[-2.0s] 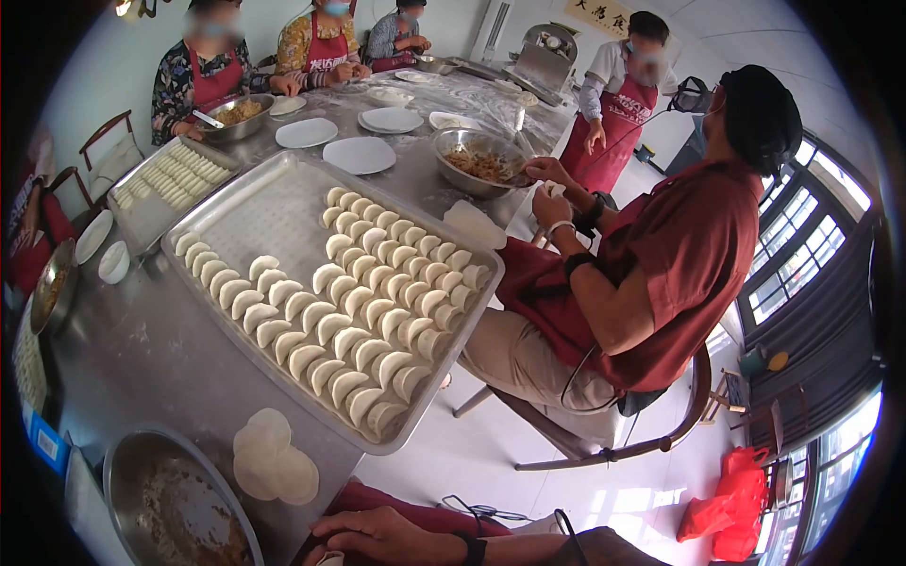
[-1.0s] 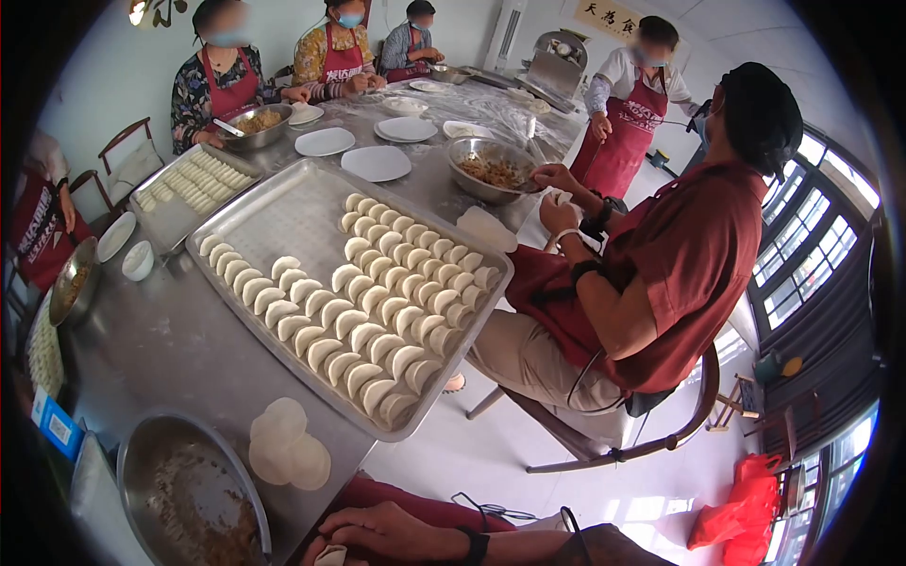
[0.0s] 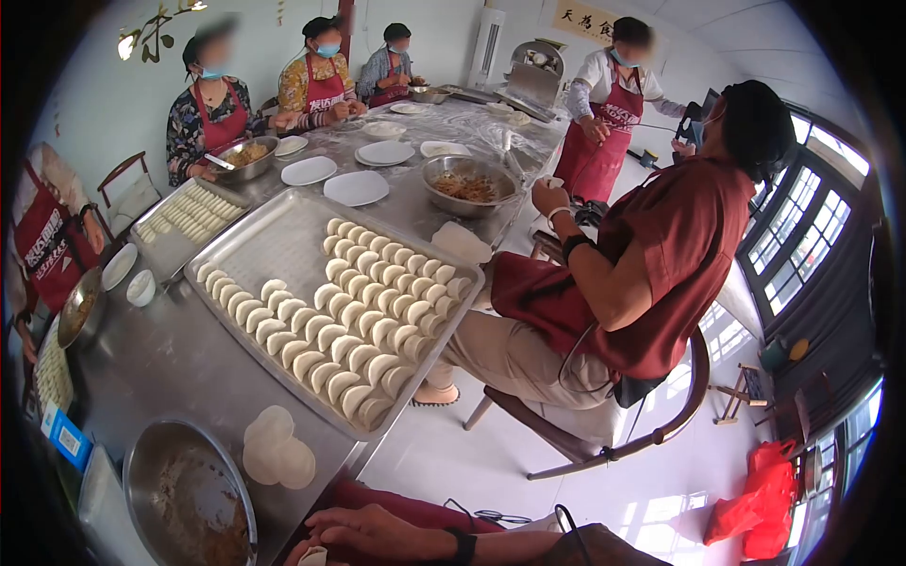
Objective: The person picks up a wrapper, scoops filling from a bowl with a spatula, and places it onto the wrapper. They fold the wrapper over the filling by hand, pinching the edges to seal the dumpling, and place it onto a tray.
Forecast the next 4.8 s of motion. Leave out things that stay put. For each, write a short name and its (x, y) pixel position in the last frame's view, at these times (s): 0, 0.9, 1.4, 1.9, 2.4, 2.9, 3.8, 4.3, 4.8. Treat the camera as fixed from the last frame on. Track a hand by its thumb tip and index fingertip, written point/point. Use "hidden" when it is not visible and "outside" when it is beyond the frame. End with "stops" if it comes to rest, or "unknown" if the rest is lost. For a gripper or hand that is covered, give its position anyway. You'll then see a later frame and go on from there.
filled white dumpling: (313, 558) (306, 543) (304, 540) (304, 535) (303, 536) (299, 540) (305, 562) outside outside
left hand: outside/(302, 547) (291, 551)/(297, 531) (294, 548)/(297, 529) (294, 545)/(296, 526) (293, 546)/(297, 528) (290, 548)/(294, 530) outside/(294, 550) outside/(299, 559) outside/(299, 564)

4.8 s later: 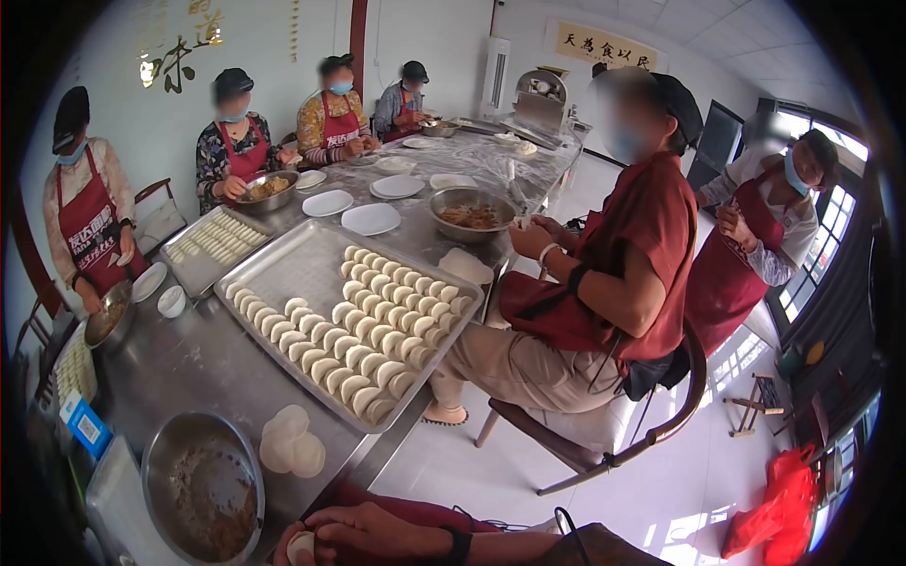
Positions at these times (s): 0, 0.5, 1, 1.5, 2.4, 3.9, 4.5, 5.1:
filled white dumpling: (300, 549) (284, 541) (294, 542) (306, 538) (312, 542) (307, 547) (308, 550) (311, 554)
left hand: (293, 549)/(297, 533) (284, 541)/(277, 517) (288, 539)/(291, 520) (299, 538)/(295, 516) (305, 544)/(297, 518) (309, 546)/(293, 521) (313, 552)/(302, 526) (317, 558)/(299, 529)

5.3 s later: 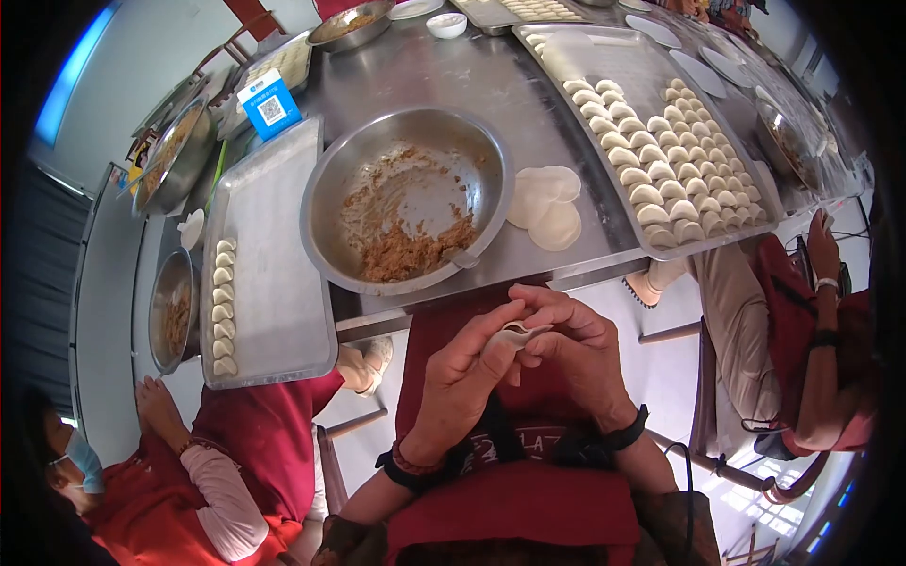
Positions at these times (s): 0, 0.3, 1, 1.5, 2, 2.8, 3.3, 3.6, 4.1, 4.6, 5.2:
filled white dumpling: (512, 338) (513, 342) (488, 353) (481, 363) (478, 362) (486, 358) (477, 342) (478, 343) (492, 346) stops
left hand: (509, 347)/(517, 305) (502, 347)/(510, 302) (434, 316)/(512, 318) (438, 325)/(507, 329) (431, 318)/(504, 323) (465, 330)/(505, 327) (443, 314)/(497, 319) (453, 317)/(497, 317) (471, 330)/(502, 333) (455, 318)/(500, 323) (474, 334)/(507, 333)
right hand: (533, 336)/(528, 325) (521, 342)/(515, 325) (508, 352)/(508, 339) (499, 360)/(491, 343) (495, 356)/(489, 340) (489, 354)/(485, 332) (488, 349)/(486, 335) (485, 349)/(482, 333) (483, 353)/(484, 317) (494, 344)/(489, 334) (491, 352)/(483, 322)

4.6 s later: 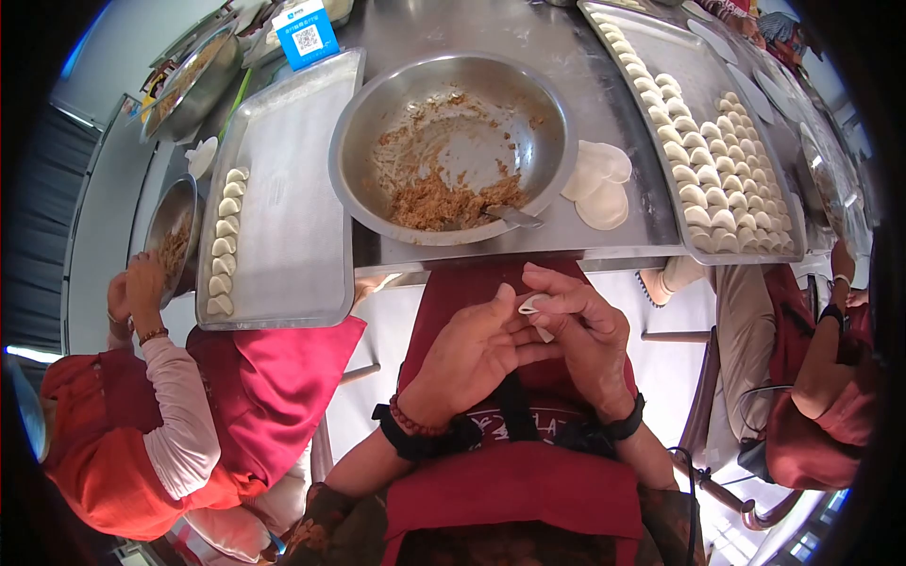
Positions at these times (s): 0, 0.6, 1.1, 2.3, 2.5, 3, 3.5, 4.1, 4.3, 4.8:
left hand: (500, 282)/(546, 295) (518, 302)/(551, 307) (486, 271)/(550, 289) (483, 271)/(552, 285) (478, 272)/(549, 286) stops
right hand: (538, 317)/(535, 305) (532, 325)/(531, 290) (532, 326)/(523, 300) (529, 331)/(521, 307) (525, 333)/(519, 309) (540, 321)/(533, 309) (539, 320)/(535, 303) (536, 324)/(533, 301) (533, 323)/(534, 296) (544, 313)/(541, 306)

